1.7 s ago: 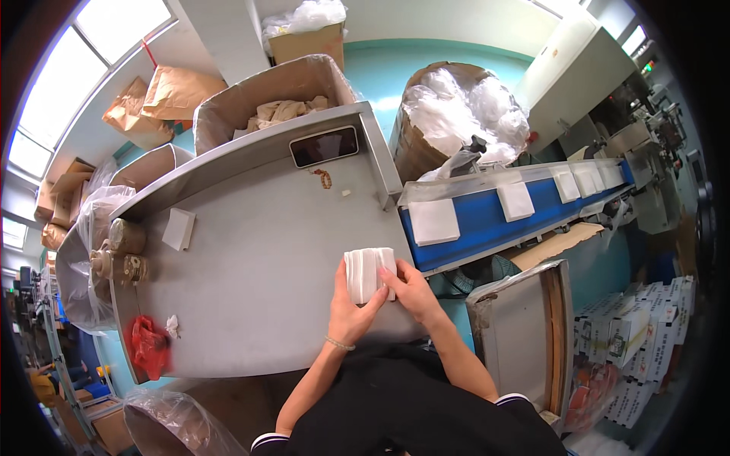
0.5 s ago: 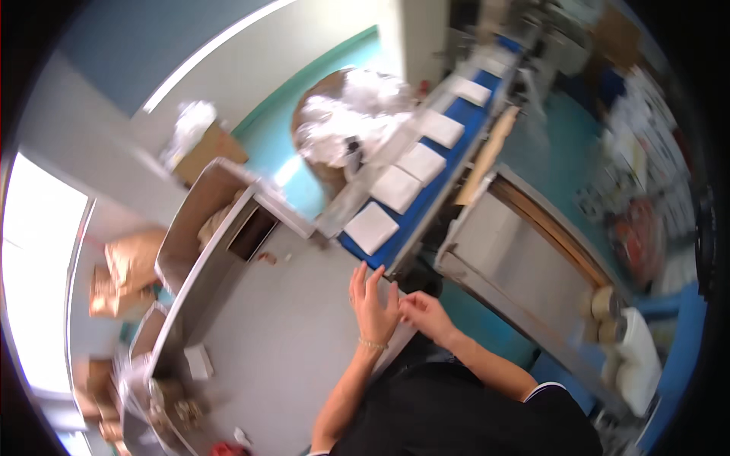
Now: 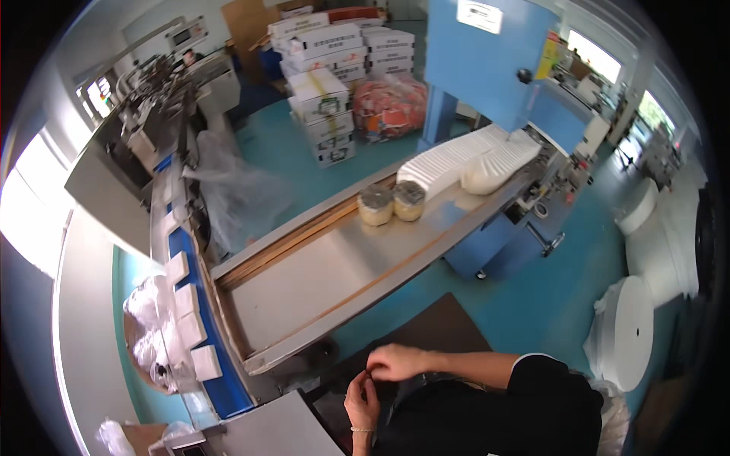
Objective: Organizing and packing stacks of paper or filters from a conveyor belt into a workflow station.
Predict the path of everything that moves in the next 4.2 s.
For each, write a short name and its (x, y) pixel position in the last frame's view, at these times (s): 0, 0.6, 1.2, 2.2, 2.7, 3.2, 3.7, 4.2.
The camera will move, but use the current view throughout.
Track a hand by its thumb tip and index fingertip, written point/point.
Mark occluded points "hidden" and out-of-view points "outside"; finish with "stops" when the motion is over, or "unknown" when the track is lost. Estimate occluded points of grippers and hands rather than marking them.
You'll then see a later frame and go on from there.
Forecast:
tape-wrapped cylindrical weight: (408, 201) (408, 201) (408, 201) (443, 210) (470, 191) (490, 175) (490, 175) hidden
short row of folded white napkins: (490, 171) (490, 171) (478, 181) (481, 176) (477, 166) (406, 285) (289, 429) (287, 452)
left hand: (367, 381)/(362, 374) (410, 278)/(399, 253) (387, 225)/(360, 197) (455, 224)/(422, 199) (456, 194)/(442, 186) (392, 191)/(399, 188) (307, 443)/(285, 449) (296, 455)/outside
right hand: (373, 372)/(372, 366) (450, 184)/(454, 159) (483, 195)/(496, 175) (482, 195)/(502, 167) (479, 187)/(505, 159) (432, 274)/(403, 219) (296, 402)/(281, 387) (271, 435)/(276, 424)

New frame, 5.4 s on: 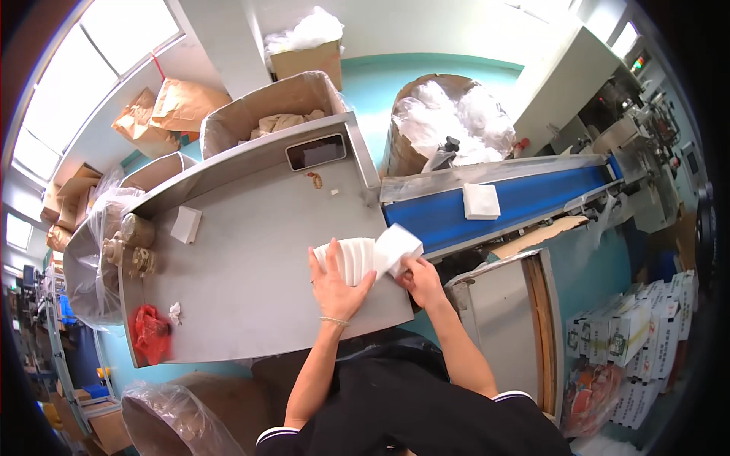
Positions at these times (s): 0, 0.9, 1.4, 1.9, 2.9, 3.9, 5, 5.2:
short row of folded white napkins: (348, 260) (348, 259) (354, 258) (353, 258) (358, 263) (359, 269) (367, 262) (359, 261)
folded white napkin bundle: hidden (531, 168) (532, 188) (465, 189) (537, 188) (549, 148) (549, 148) hidden
left hand: (375, 274)/(333, 240) (360, 275)/(331, 240) (364, 275)/(335, 240) (366, 273)/(339, 238) (370, 277)/(345, 240) (366, 277)/(323, 261) (378, 269)/(340, 251) (374, 267)/(340, 251)
right hand: (398, 260)/(392, 257) (522, 187)/(524, 175) (525, 194)/(531, 192) (456, 199)/(475, 191) (543, 182)/(541, 184) (386, 262)/(380, 265) (385, 259)/(385, 262) (407, 245)/(403, 251)

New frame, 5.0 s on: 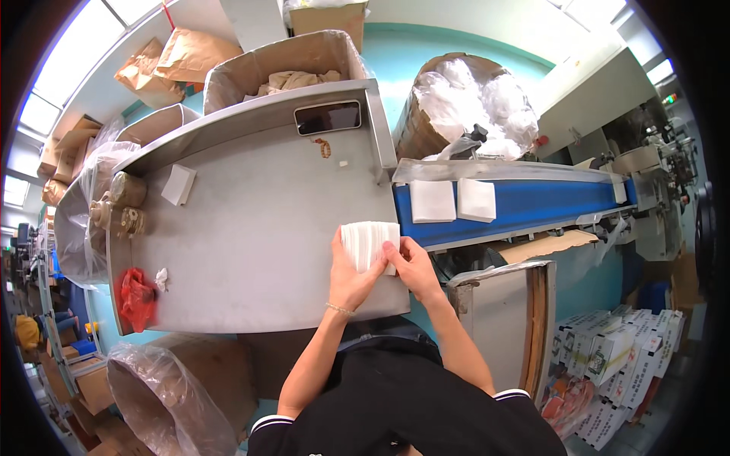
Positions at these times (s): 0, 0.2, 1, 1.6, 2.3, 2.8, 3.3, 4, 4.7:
tape-wrapped cylindrical weight: hidden hidden (518, 420) (518, 420) (518, 420) (518, 420) (518, 420) (516, 420) (480, 411)
long row of folded white napkins: hidden hidden hidden (509, 430) (509, 430) (509, 430) (509, 430) (492, 429) (502, 397)
folded white napkin bundle: hidden (410, 224) (502, 196) hidden hidden hidden hidden hidden hidden
left hand: (381, 255)/(342, 229) (376, 253)/(341, 228) (377, 250)/(362, 228) (426, 297)/(431, 260) (489, 369)/(488, 358) (484, 372)/(487, 362) (485, 383)/(479, 372) (497, 417)/(527, 410) (497, 393)/(508, 387)
right hand: (390, 244)/(388, 246) (415, 232)/(409, 237) (387, 239)/(380, 236) (373, 334)/(368, 337) (343, 423)/(341, 419) (334, 416)/(332, 411) outside outside outside

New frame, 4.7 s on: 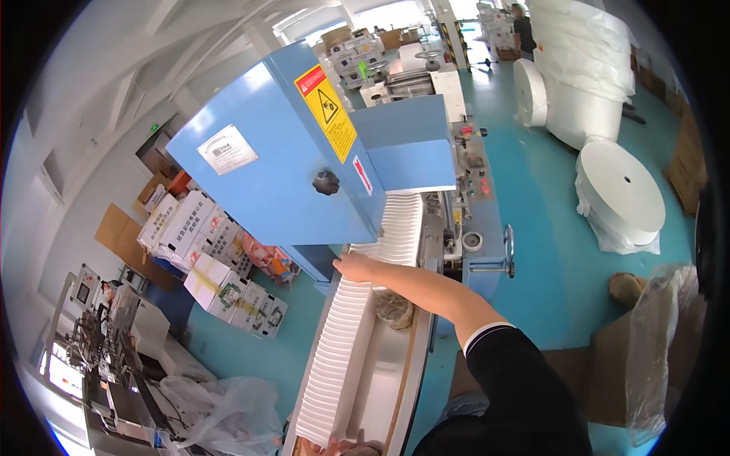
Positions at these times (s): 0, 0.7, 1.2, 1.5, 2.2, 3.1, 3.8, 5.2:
long row of folded white napkins: (339, 359) (328, 416) outside outside outside outside outside outside
left hand: (340, 447)/(328, 434) outside outside unknown
right hand: (346, 270)/(342, 268) (342, 389)/(336, 371) outside/(307, 431) outside outside outside outside outside

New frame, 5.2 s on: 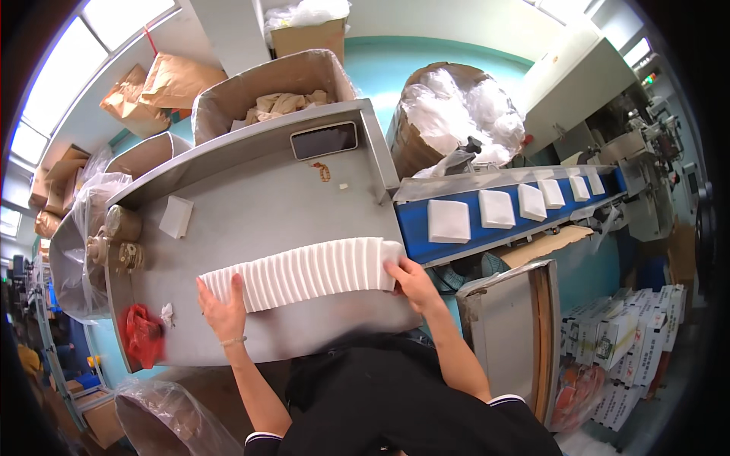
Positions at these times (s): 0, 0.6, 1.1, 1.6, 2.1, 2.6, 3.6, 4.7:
long row of folded white napkins: (302, 274) (306, 271) (306, 270) (309, 269) (310, 268) (319, 268) stops
right hand: (384, 258)/(379, 257) (399, 262)/(395, 257) (399, 264)/(393, 260) (399, 262)/(392, 260) (400, 264)/(395, 259) (395, 266)/(386, 266) (380, 263)/(378, 260) (405, 257)/(401, 254)

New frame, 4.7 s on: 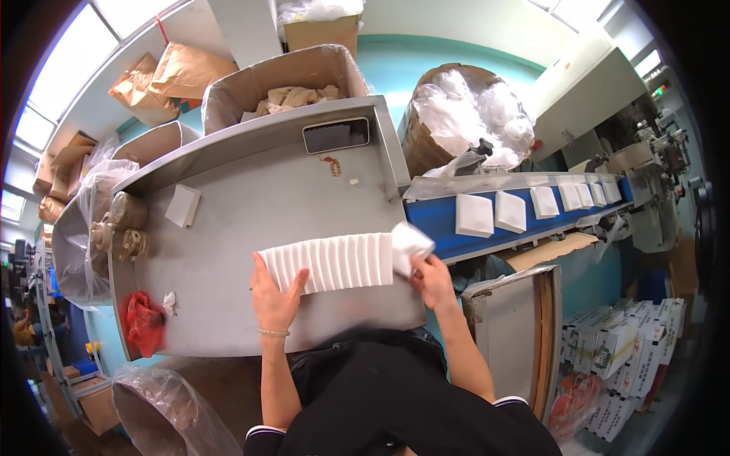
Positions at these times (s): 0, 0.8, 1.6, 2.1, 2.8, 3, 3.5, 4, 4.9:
long row of folded white napkins: (327, 263) (333, 262) (342, 261) (339, 261) (340, 264) (336, 264) (339, 263) (350, 261) (313, 260)
folded white napkin bundle: (411, 247) (500, 208) hidden hidden hidden hidden hidden hidden hidden
folded white napkin bundle: hidden hidden (417, 232) (539, 199) (539, 199) (539, 199) hidden hidden hidden
folded white napkin bundle: hidden hidden hidden (419, 226) (502, 206) (502, 206) (502, 206) hidden hidden
left hand: (305, 271)/(252, 256) (321, 274)/(261, 256) (325, 275)/(273, 250) (314, 271)/(288, 255) (335, 271)/(304, 253) (333, 271)/(298, 254) (363, 277)/(315, 238) (370, 277)/(340, 240) (324, 272)/(300, 241)
right hand: (410, 255)/(405, 252) (388, 262)/(386, 257) (419, 247)/(411, 245) (408, 248)/(402, 247) (378, 260)/(375, 257) (395, 262)/(390, 259) (377, 273)/(372, 272) (374, 256)/(369, 250) (380, 256)/(375, 255)

